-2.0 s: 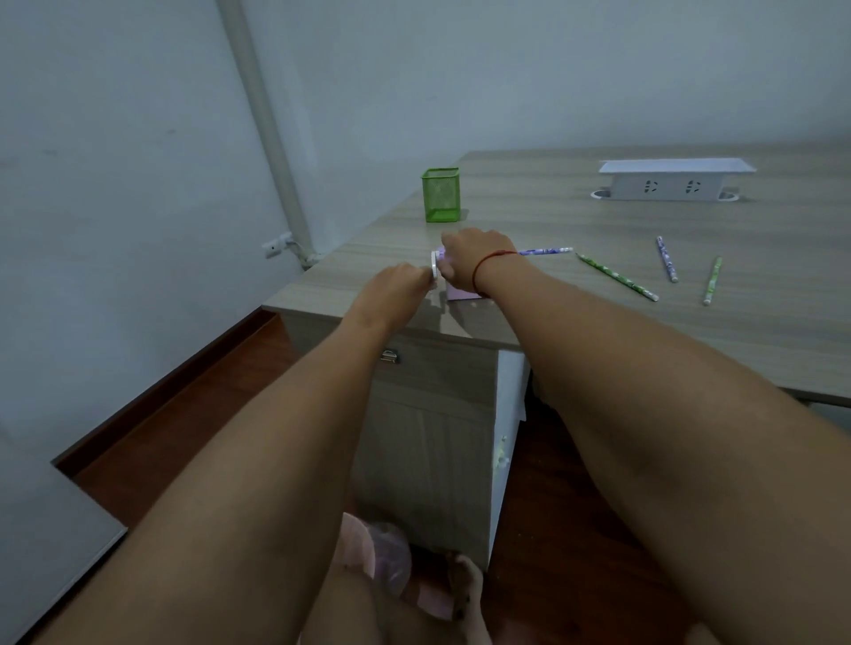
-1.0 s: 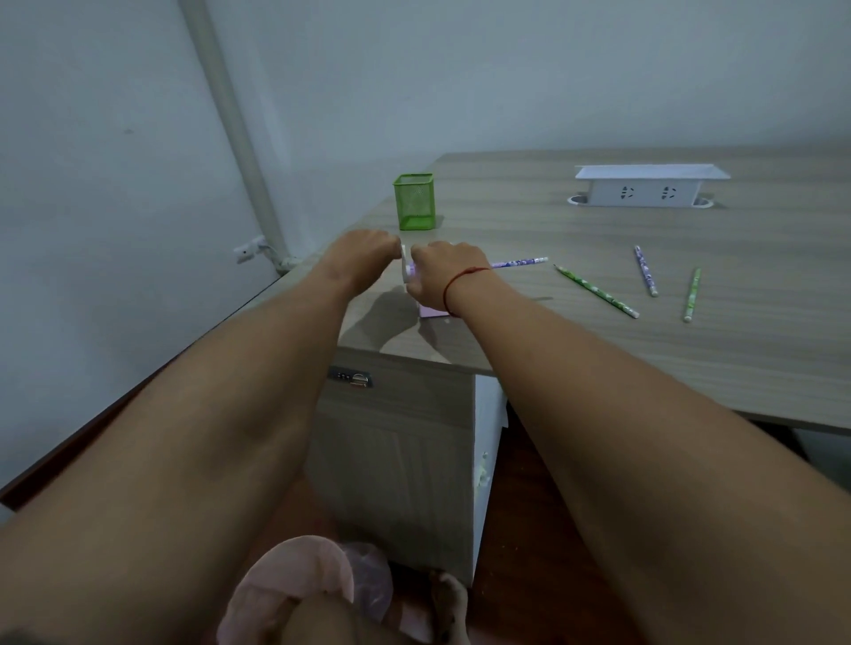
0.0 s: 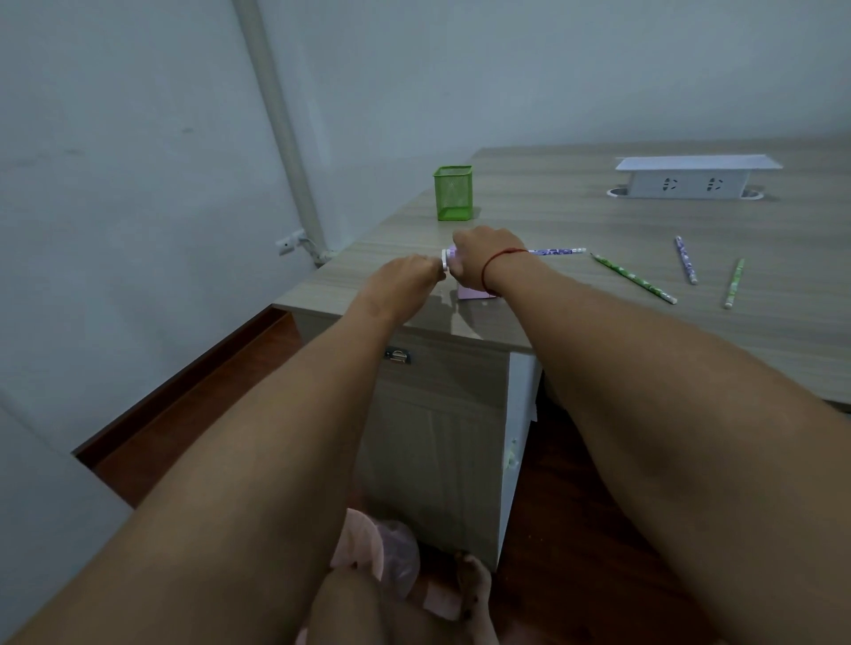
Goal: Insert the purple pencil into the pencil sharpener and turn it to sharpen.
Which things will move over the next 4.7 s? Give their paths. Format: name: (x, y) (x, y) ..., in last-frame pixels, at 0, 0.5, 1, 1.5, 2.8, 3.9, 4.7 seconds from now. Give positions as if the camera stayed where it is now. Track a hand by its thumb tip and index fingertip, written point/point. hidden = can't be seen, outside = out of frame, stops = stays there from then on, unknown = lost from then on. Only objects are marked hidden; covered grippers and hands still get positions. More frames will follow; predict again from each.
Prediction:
left hand: (440, 270)/(438, 269) (436, 298)/(437, 292) (428, 227)/(433, 230) (426, 273)/(433, 271) (434, 251)/(434, 249) (440, 274)/(435, 285) (459, 227)/(454, 255)
right hand: (454, 250)/(465, 247) (452, 253)/(461, 245) (455, 246)/(463, 234) (453, 246)/(465, 244) (451, 246)/(463, 240) (525, 252)/(509, 252) (568, 249)/(563, 252)

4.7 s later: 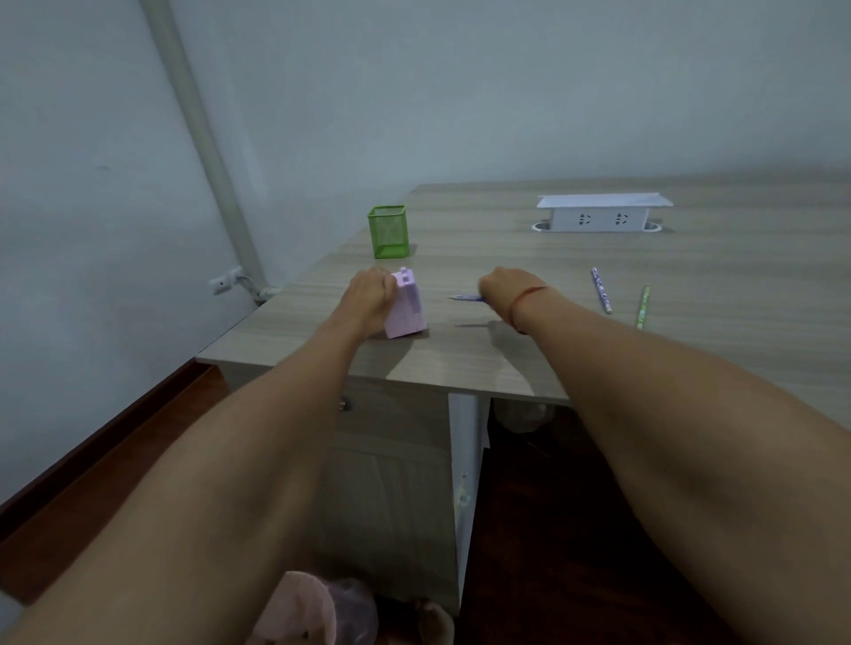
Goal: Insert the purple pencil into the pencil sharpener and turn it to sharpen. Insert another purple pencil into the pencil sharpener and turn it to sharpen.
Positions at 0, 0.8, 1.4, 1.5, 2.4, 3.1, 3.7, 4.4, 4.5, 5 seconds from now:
pink crank pencil sharpener: (404, 305) (471, 297) (473, 297) (473, 297) (422, 314) (423, 314) (422, 313) (415, 313) stops
purple patterned pencil: (479, 298) (532, 306) (557, 317) stops
purple patterned pencil: (601, 290) (601, 290) (584, 281) (582, 280) (487, 298) (472, 299) (462, 298) (485, 294) stops
left hand: (389, 270)/(387, 298) (457, 265)/(460, 282) (458, 262)/(459, 275) (456, 262)/(459, 276) (405, 282)/(410, 299) (406, 278)/(409, 296) (407, 273)/(411, 288) (365, 280)/(369, 301) (369, 298)/(373, 304) (383, 335)/(379, 338)
right hand: (494, 288)/(491, 290) (543, 294)/(545, 290) (610, 281)/(603, 278) (603, 275)/(601, 274) (535, 292)/(510, 290) (492, 293)/(488, 298) (470, 290)/(467, 292) (452, 312)/(426, 275) (438, 327)/(408, 279) (391, 317)/(400, 293)

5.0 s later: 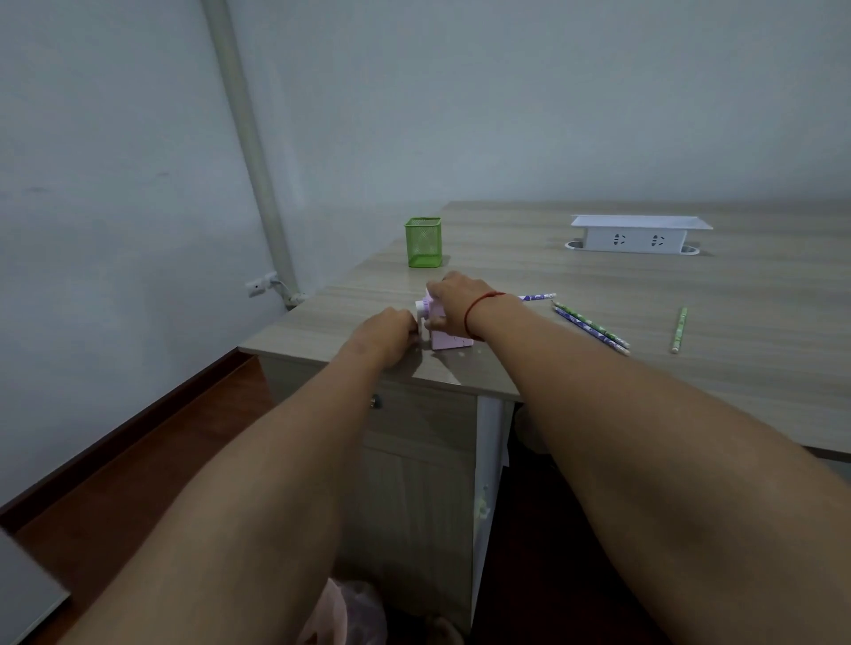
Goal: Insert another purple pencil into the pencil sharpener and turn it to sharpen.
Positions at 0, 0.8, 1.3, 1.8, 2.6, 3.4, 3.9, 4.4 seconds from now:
left hand: (416, 337)/(411, 340) (403, 279)/(404, 282) (403, 330)/(402, 329) (411, 327)/(409, 322) (406, 279)/(411, 275) (407, 355)/(404, 350) (405, 293)/(404, 299) (411, 273)/(403, 280)

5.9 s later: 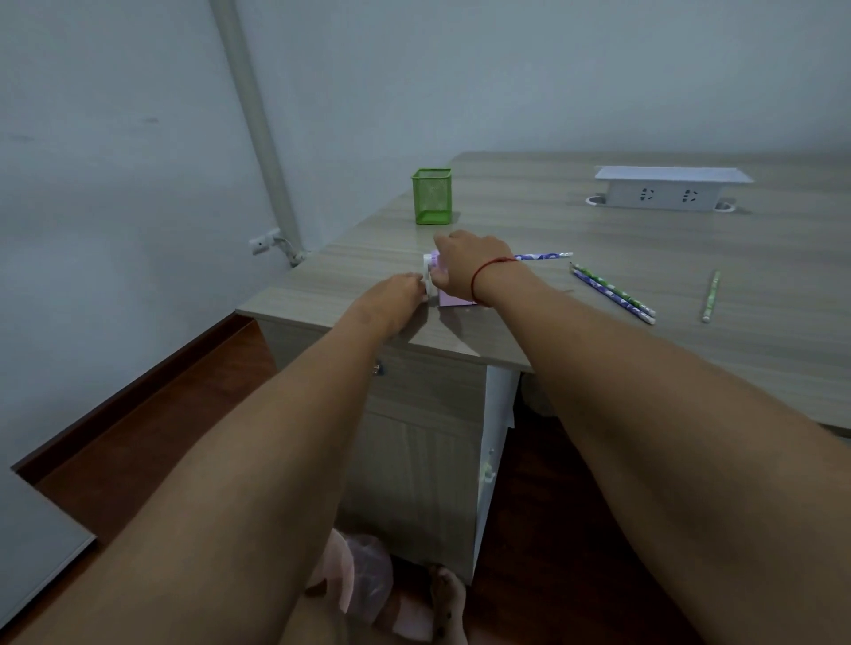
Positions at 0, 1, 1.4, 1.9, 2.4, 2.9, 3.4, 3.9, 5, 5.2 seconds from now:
left hand: (424, 290)/(420, 297) (413, 234)/(415, 230) (409, 280)/(411, 283) (417, 291)/(411, 303) (413, 264)/(409, 266) (407, 228)/(411, 230) (415, 276)/(411, 275) (420, 289)/(411, 297) (414, 277)/(414, 274) (410, 299)/(407, 295)

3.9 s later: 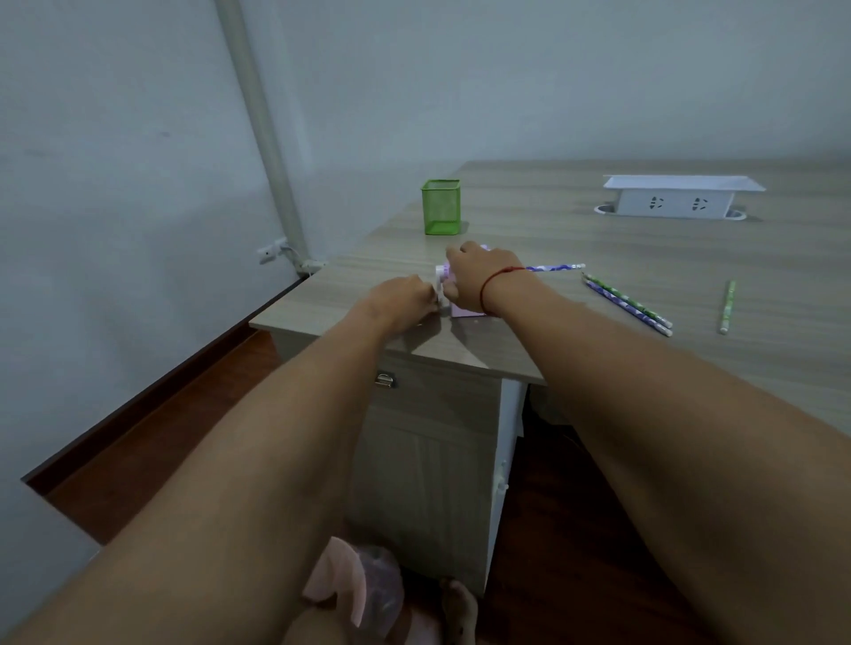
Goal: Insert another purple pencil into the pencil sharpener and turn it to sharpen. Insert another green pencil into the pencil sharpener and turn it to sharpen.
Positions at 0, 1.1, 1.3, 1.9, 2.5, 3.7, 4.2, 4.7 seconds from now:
pink crank pencil sharpener: (463, 291) (463, 292) (463, 291) (462, 288) (464, 288) (479, 287) stops
purple patterned pencil: (549, 269) (549, 269) (549, 269) (549, 269) (549, 269) (572, 265) (510, 272) (517, 272)
left hand: (433, 301)/(424, 309) (428, 290)/(428, 286) (424, 312)/(421, 307) (425, 283)/(421, 287) (425, 246)/(422, 249) (485, 250)/(481, 258) (496, 257)/(493, 245) (492, 261)/(490, 246)
right hand: (445, 270)/(456, 253) (449, 272)/(458, 258) (447, 269)/(458, 257) (446, 276)/(455, 251) (448, 272)/(455, 248) (509, 261)/(500, 268) (526, 266)/(516, 266) (534, 266)/(525, 267)

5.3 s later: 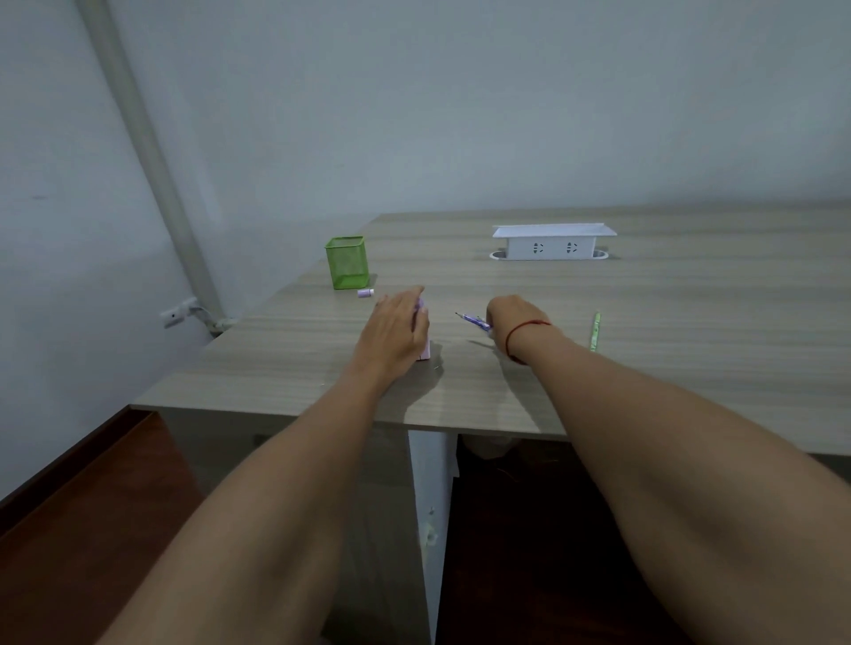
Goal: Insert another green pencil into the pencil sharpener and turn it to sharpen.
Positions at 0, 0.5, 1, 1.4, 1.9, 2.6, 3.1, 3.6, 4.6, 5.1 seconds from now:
pink crank pencil sharpener: (418, 331) (417, 332) (420, 330) (419, 332) (413, 337) (414, 335) (411, 335) (411, 335) (387, 335) (383, 338)
purple patterned pencil: (484, 326) (478, 338) (499, 353) stops
light green patterned pencil: (594, 334) (594, 334) (601, 319) (552, 308) (465, 321) (453, 322) (443, 320) (436, 318) (468, 318) (468, 318)
left hand: (420, 307)/(420, 289) (419, 309)/(419, 294) (419, 311)/(421, 302) (424, 309)/(420, 297) (413, 305)/(417, 292) (412, 305)/(418, 294) (409, 304)/(413, 289) (410, 302)/(412, 291) (341, 299)/(342, 311) (345, 352)/(345, 356)
right hand: (496, 329)/(497, 325) (479, 329)/(490, 327) (577, 343)/(579, 329) (578, 318)/(570, 311) (493, 323)/(484, 315) (481, 323)/(472, 326) (465, 315)/(455, 319) (453, 316)/(442, 320) (382, 336)/(386, 301) (372, 333)/(374, 307)

